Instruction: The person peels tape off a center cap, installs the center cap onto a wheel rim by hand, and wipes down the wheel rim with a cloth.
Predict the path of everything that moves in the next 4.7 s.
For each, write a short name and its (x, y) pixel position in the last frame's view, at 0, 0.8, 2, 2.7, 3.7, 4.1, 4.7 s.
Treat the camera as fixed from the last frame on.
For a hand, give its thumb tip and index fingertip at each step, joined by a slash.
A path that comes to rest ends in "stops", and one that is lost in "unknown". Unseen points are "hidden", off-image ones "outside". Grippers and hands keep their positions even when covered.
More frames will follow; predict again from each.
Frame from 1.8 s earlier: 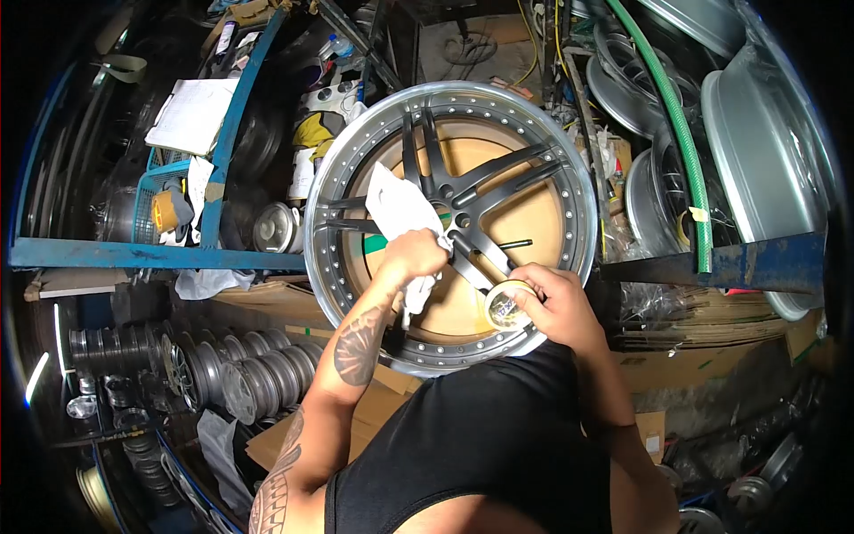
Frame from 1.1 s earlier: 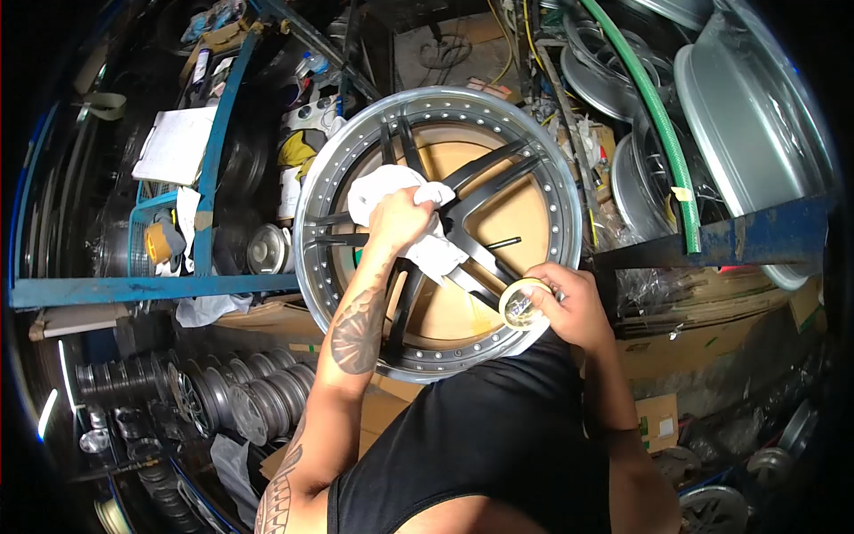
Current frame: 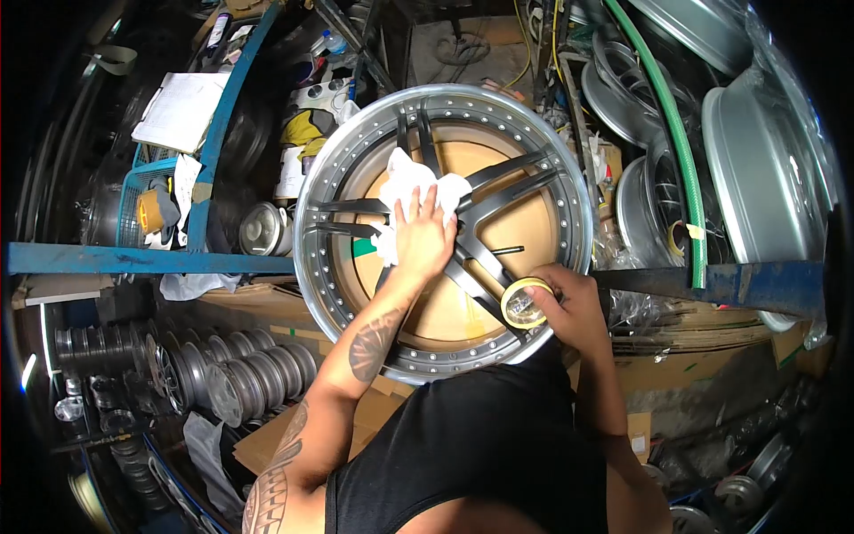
white cloth: (415, 198) (420, 191) (375, 245) (409, 244) (407, 245) (418, 253) (436, 255)
round gray center cap with yellowish edge: (527, 303) (533, 308) (549, 296) (567, 292) (553, 297) (538, 290) (533, 291)
left hand: (450, 219)/(440, 202) (471, 214)/(449, 188) (398, 305)/(391, 278) (447, 298)/(450, 266) (449, 303)/(450, 274) (474, 321)/(475, 295) (468, 333)/(484, 314)
right hand: (528, 289)/(530, 278) (536, 292)/(540, 281) (549, 280)/(551, 270) (571, 270)/(570, 261) (553, 276)/(553, 270) (536, 275)/(537, 265) (539, 271)/(537, 266)

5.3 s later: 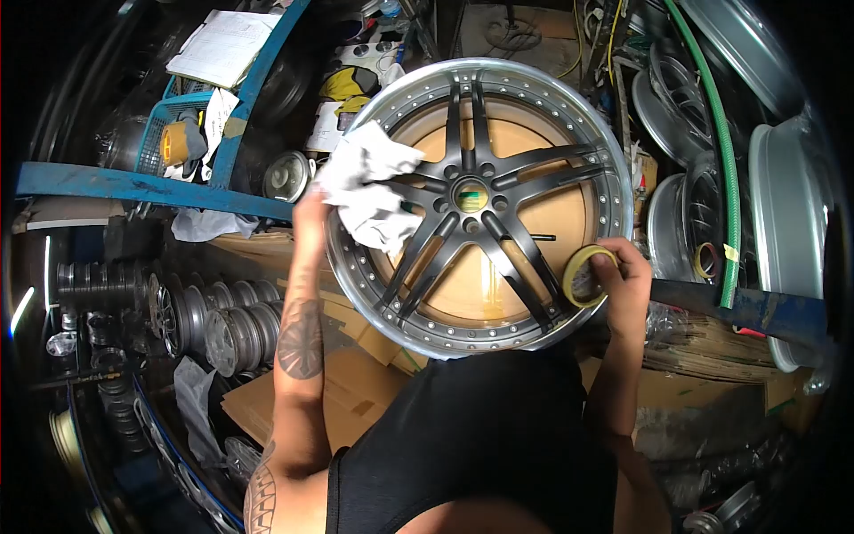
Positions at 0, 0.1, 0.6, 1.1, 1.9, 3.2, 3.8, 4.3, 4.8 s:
white cloth: (370, 186) (337, 183) (392, 233) (406, 233) (422, 229) (383, 239) (440, 168) (448, 158) (441, 157)
round gray center cap with yellowish edge: (590, 275) (595, 275) (566, 289) (570, 264) (558, 272) (537, 265) (563, 272) (592, 256) (590, 258)
left hand: (318, 189)/(333, 187) (242, 202)/(266, 182) (419, 281)/(413, 265) (427, 250)/(418, 242) (440, 229)/(429, 213) (338, 230)/(354, 222) (475, 153)/(464, 122) (488, 154)/(461, 121) (501, 163)/(488, 131)
right hand: (592, 255)/(591, 249) (595, 257)/(592, 251) (569, 267)/(568, 260) (567, 240)/(566, 233) (561, 250)/(561, 242) (541, 244)/(535, 247) (568, 255)/(562, 255) (599, 240)/(594, 238) (596, 241)/(590, 239)

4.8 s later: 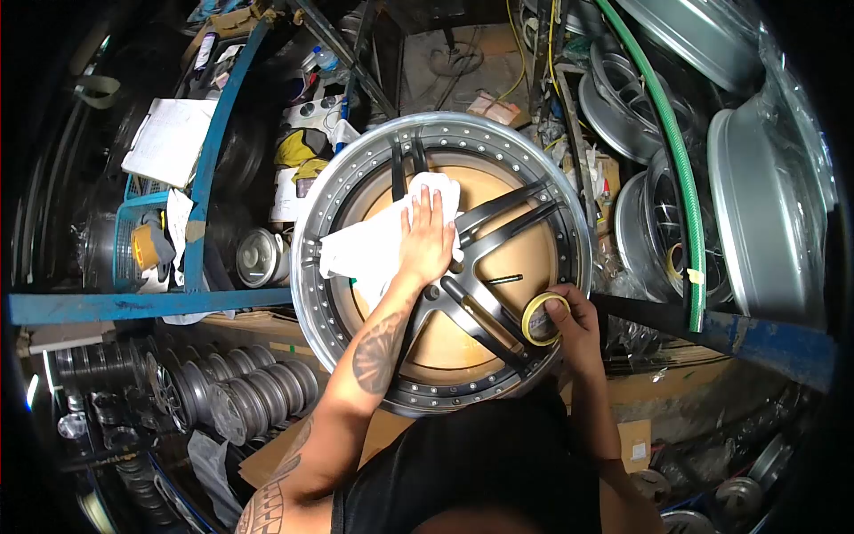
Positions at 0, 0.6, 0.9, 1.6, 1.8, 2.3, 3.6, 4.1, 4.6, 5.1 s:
white cloth: (390, 236) (393, 226) (439, 241) (476, 257) (477, 266) (449, 277) (325, 374) stops
round gray center cap with yellowish edge: (544, 318) (583, 330) (587, 321) (588, 323) (602, 330) (582, 332) (460, 328) (429, 352) (426, 362) (423, 359)
left hand: (450, 226)/(433, 194) (438, 196)/(411, 179) (483, 250)/(466, 224) (525, 256)/(519, 227) (492, 280)/(487, 252) (477, 268)/(475, 242) (409, 338)/(417, 321) (393, 343)/(424, 310) (394, 328)/(441, 329) (406, 337)/(432, 323)
right hand: (548, 301)/(544, 298) (592, 314)/(585, 308) (594, 306)/(590, 301) (596, 305)/(589, 301) (611, 313)/(606, 304) (590, 312)/(584, 306) (476, 328)/(464, 310) (434, 378)/(435, 334) (437, 387)/(424, 341) (435, 383)/(425, 338)

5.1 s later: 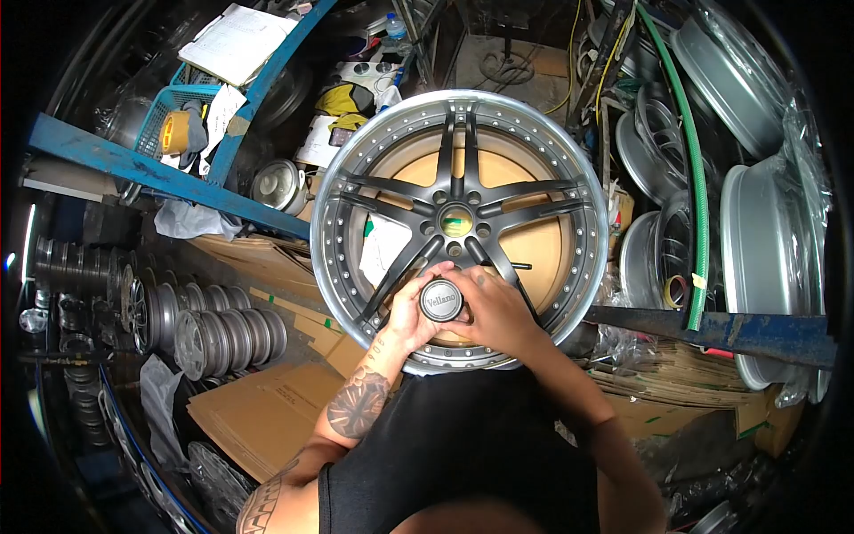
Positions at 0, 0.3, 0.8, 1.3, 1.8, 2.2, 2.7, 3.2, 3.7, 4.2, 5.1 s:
round gray center cap with yellowish edge: (440, 300) (452, 244) (454, 218) (455, 218) (455, 217) (454, 217) (455, 217) (455, 218) (451, 218) stops
left hand: (428, 275)/(456, 269) (412, 236)/(425, 231) (440, 238)/(438, 202) (446, 239)/(444, 202) (446, 237)/(444, 202) (445, 235)/(443, 203) (445, 233)/(444, 203) (445, 236)/(444, 203) (429, 231)/(411, 181) (433, 225)/(376, 202) (445, 219)/(407, 235)
right hand: (446, 327)/(450, 276) (451, 271)/(464, 223) (454, 241)/(468, 203) (457, 241)/(468, 203) (458, 240)/(469, 205) (460, 239)/(468, 205) (459, 235)/(465, 200) (461, 239)/(467, 202) (453, 242)/(457, 200) (448, 237)/(452, 195) (451, 234)/(446, 193)

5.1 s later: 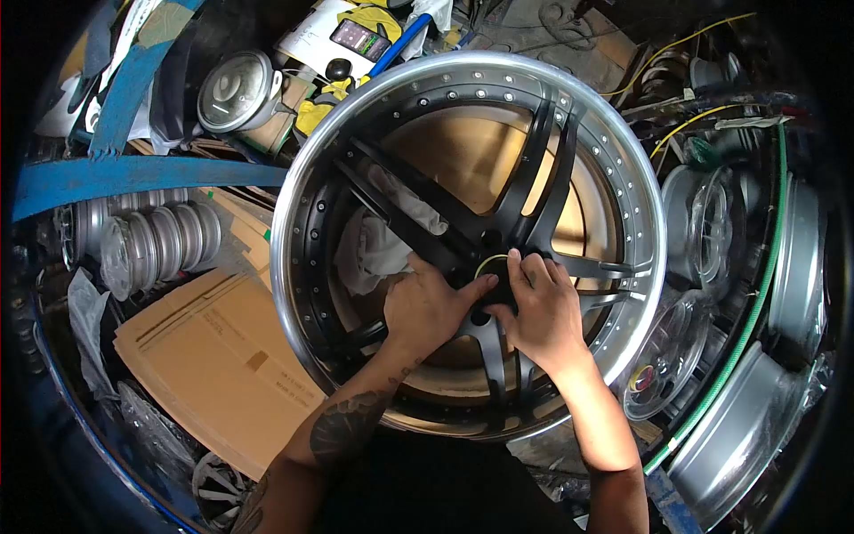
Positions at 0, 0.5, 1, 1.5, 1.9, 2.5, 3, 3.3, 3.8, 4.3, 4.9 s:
left hand: (491, 284)/(422, 269) (480, 277)/(459, 247) (473, 275)/(418, 247) (483, 288)/(461, 251) (479, 294)/(460, 264) (481, 294)/(448, 241) (484, 298)/(440, 253) (484, 302)/(438, 266) (484, 303)/(443, 265) (477, 302)/(434, 267) (480, 297)/(474, 263)
right hand: (493, 314)/(510, 253) (494, 321)/(519, 267) (497, 214)/(501, 189) (434, 220)/(470, 215) (439, 214)/(469, 218) (454, 232)/(468, 207) (467, 232)/(471, 213) (452, 226)/(470, 217) (444, 211)/(471, 218) (463, 234)/(467, 215) (566, 188)/(548, 172)

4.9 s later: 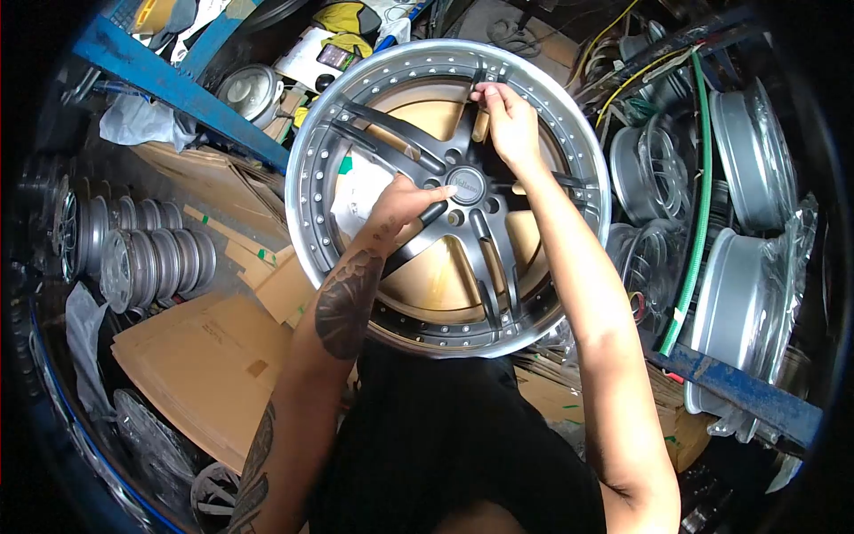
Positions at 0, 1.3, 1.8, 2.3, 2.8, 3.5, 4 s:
left hand: (452, 188)/(444, 176) (440, 169)/(426, 159) (413, 152)/(404, 172) (420, 156)/(416, 166) (424, 156)/(418, 165) (395, 166)/(365, 159) (461, 192)/(464, 160)
right hand: (487, 87)/(478, 88) (488, 56)/(493, 9) (538, 90)/(518, 84) (558, 106)/(553, 143) (486, 109)/(494, 138) (575, 280)/(566, 298) (509, 250)/(509, 240)

